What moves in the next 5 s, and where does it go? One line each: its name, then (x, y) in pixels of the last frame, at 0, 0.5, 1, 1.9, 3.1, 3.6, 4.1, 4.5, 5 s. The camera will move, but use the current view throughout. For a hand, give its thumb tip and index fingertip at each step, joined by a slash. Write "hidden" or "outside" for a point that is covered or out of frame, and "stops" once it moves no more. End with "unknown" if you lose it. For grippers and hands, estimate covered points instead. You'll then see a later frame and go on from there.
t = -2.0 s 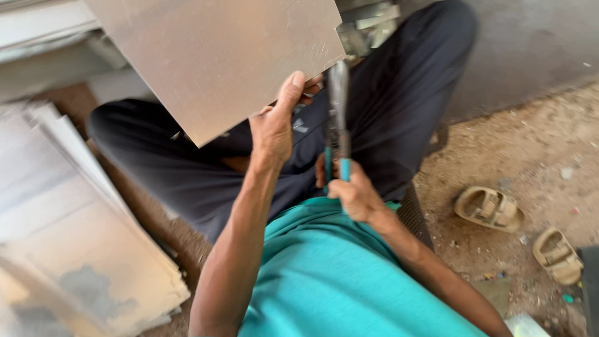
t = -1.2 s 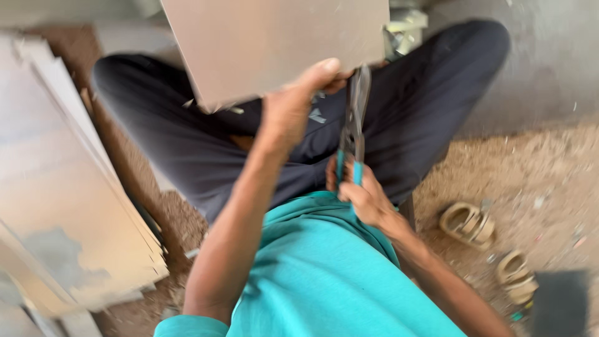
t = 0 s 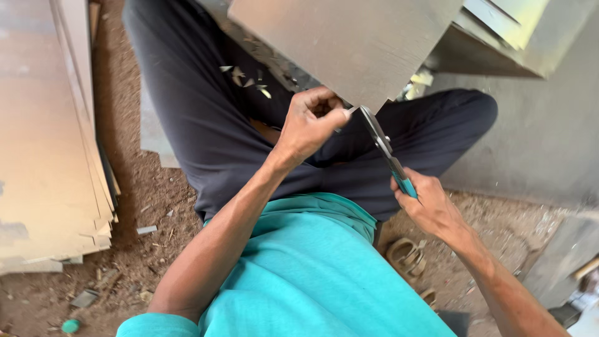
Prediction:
tin snips with teal handles: (387, 150) (401, 191) (429, 181) (420, 167) (350, 154) (357, 120) (402, 155) (373, 155) (384, 154)
rectangular metal sheet: (351, 37) (414, 51) (413, 40) (413, 32) (413, 20) (391, 22) (399, 18) (386, 42) (446, 72)
left hand: (350, 115)/(348, 110) (325, 9)/(338, 8) (415, 122)/(404, 122) (463, 130)/(449, 130) (286, 106)/(285, 93) (283, 107)/(261, 102) outside/(273, 11) (334, 80)/(337, 79) (386, 95)/(384, 88)
right hand: (400, 194)/(399, 194) (395, 227)/(389, 224) (401, 217)/(396, 207) (398, 198)/(388, 192) (376, 201)/(355, 182) (394, 145)/(389, 140) (410, 196)/(404, 194) (386, 205)/(371, 189) (379, 202)/(367, 189)

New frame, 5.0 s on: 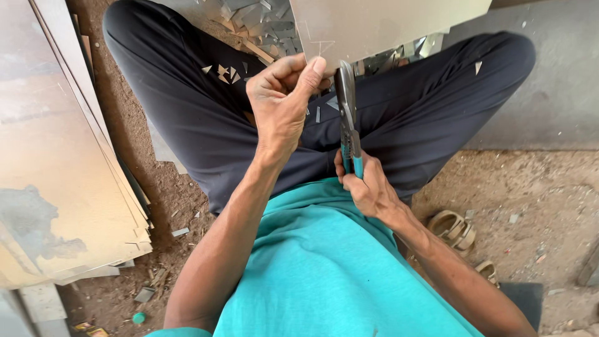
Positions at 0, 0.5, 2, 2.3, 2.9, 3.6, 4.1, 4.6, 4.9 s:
tin snips with teal handles: (349, 126) (345, 124) (338, 136) (326, 125) (320, 120) (388, 145) (405, 147) (381, 121) (384, 110)
rectangular metal sheet: (384, 21) (360, 27) (321, 4) (314, 4) (309, 5) (299, 1) outside outside outside
left hand: (319, 64)/(320, 55) outside/(278, 5) (277, 90)/(255, 46) (276, 98)/(245, 45) (276, 105)/(249, 61) (263, 101)/(269, 56) (249, 66)/(251, 37) (402, 47)/(394, 45) (405, 56)/(397, 51)
right hand: (349, 180)/(339, 167) (355, 174)/(347, 173) (359, 189)/(337, 164) (349, 184)/(324, 150) (341, 167)/(331, 156) (381, 193)/(376, 190) (381, 182)/(374, 177) (356, 172)/(345, 141) (360, 164)/(350, 138)

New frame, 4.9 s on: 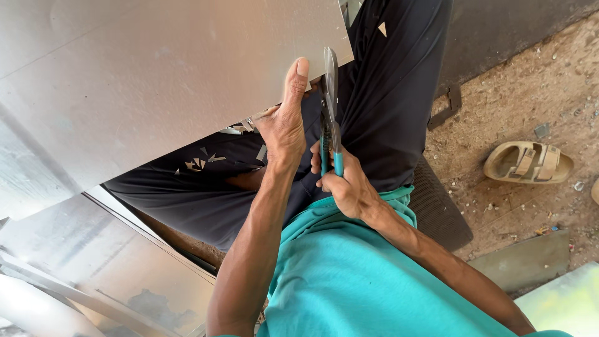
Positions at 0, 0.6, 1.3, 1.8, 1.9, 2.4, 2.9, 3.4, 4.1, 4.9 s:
tin snips with teal handles: (330, 117) (336, 143) (324, 130) (334, 153) (351, 164) (331, 145) (300, 148) (311, 139) (267, 167) (281, 155)
rectangular metal sheet: (150, 75) (176, 83) (205, 80) (233, 66) (229, 70) (225, 57) (210, 64) (221, 62) (70, 166) (119, 256)
left hand: (304, 70)/(303, 65) (278, 74)/(276, 69) (286, 93)/(281, 88) (283, 100)/(271, 89) (260, 119)/(247, 106) (228, 135)/(228, 130) (214, 167)/(191, 147) (225, 163)/(203, 150) (79, 224)/(84, 225) unknown
right hand: (327, 180)/(312, 157) (343, 197)/(327, 184) (330, 190)/(316, 169) (350, 210)/(336, 197) (368, 215)/(352, 199) (376, 189)/(356, 173) (346, 186)/(328, 170) (352, 173)/(350, 168) (304, 214)/(293, 210) (312, 195)/(305, 194)

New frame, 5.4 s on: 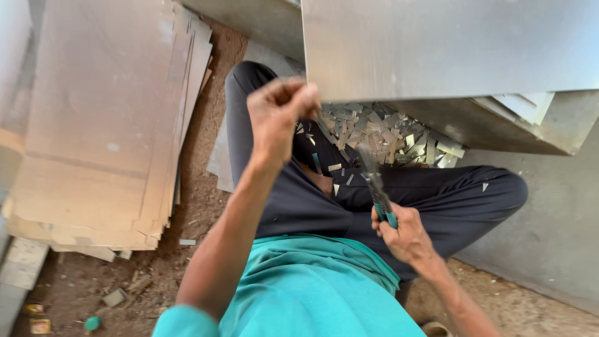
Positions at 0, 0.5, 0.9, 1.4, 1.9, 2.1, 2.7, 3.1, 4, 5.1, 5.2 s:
tin snips with teal handles: (376, 190) (364, 165) (380, 160) (412, 224) (379, 183) (382, 184) (410, 200) (417, 202) (388, 234) (371, 192) (378, 213)
rectangular metal sheet: (449, 45) (420, 68) (421, 69) (399, 89) (402, 107) (402, 112) (356, 92) (341, 85) (384, 119) (392, 111) (386, 114)
left hand: (307, 89)/(307, 87) (299, 137)/(291, 128) (298, 133)/(286, 126) (372, 108)/(374, 126) (341, 133)/(346, 128) (338, 134)/(340, 137) (366, 109)/(353, 136) (434, 150)/(433, 143) (352, 133)/(340, 140) (339, 155)/(334, 121) (347, 147)/(345, 128)
right hand: (383, 226)/(375, 219) (396, 202)/(377, 189) (413, 185)/(413, 185) (410, 261)/(400, 259) (389, 230)/(380, 217) (396, 224)/(389, 217) (403, 246)/(394, 230) (394, 240)/(388, 226) (387, 274)/(374, 251) (379, 237)/(376, 232) (382, 251)/(380, 246)

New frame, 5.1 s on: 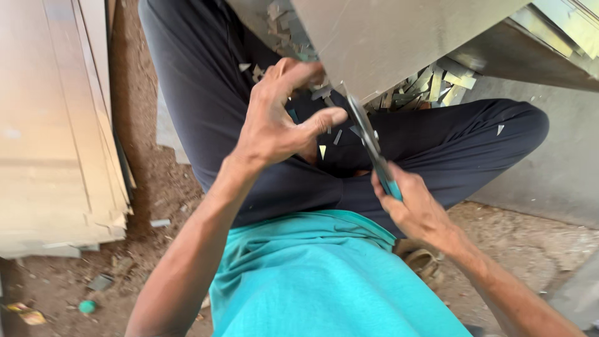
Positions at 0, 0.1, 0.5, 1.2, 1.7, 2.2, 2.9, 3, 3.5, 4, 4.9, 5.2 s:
tin snips with teal handles: (373, 147) (382, 169) (412, 165) (417, 152) (417, 160) (433, 162) (346, 130) (346, 127) (380, 153) (406, 151) (407, 139) (398, 160)
rectangular metal sheet: (393, 33) (390, 39) outside outside outside outside (407, 9) (401, 14) (317, 25) (367, 42) (354, 42) (376, 26)
left hand: (336, 118)/(323, 67) (347, 107)/(339, 77) (447, 101)/(442, 100) (449, 101)/(441, 95) (436, 120)/(435, 108) (343, 5)/(359, 16) (312, 71)/(314, 68) (309, 72)/(310, 68) (324, 68)/(330, 99) (421, 96)/(418, 92) (402, 95)/(393, 94) (384, 75)/(358, 57)
right hand: (387, 200)/(382, 193) (391, 211)/(387, 205) (388, 211)/(377, 183) (410, 195)/(404, 190) (405, 208)/(398, 206) (404, 204)/(395, 196) (349, 186)/(337, 171) (350, 185)/(339, 175) (378, 204)/(365, 187) (387, 202)/(377, 166) (390, 182)/(387, 175) (399, 199)/(396, 195)

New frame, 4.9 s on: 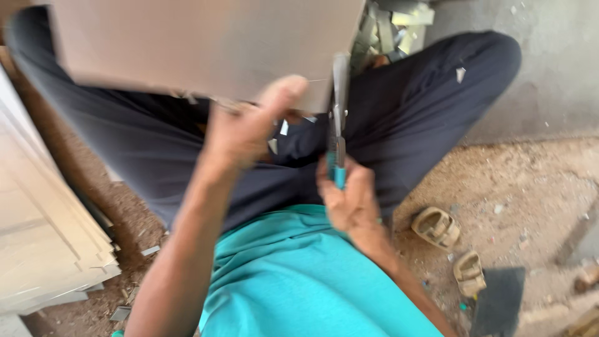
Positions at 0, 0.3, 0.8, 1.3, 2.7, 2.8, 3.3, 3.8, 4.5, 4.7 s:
tin snips with teal handles: (338, 126) (334, 153) (302, 113) (310, 106) (365, 150) (366, 154) (391, 157) (370, 143) (364, 147) (361, 145)
rectangular metal sheet: (206, 45) (203, 24) (225, 16) (223, 11) (271, 12) (269, 9) outside (281, 11) (280, 16) (277, 20)
left hand: (290, 90)/(287, 88) (237, 81)/(207, 65) (189, 104)/(149, 54) (192, 109)/(159, 62) (250, 70)/(244, 48) (261, 73)/(260, 51) (240, 13)/outside (359, 82)/(364, 77) (363, 82)/(356, 72) (362, 83)/(355, 73)
right hand: (328, 180)/(326, 172) (344, 196)/(341, 191) (335, 178)/(308, 151) (342, 160)/(338, 155) (361, 210)/(350, 202) (362, 208)/(351, 201) (376, 198)/(366, 191) (357, 202)/(344, 176) (354, 201)/(344, 182) (352, 198)/(344, 184)

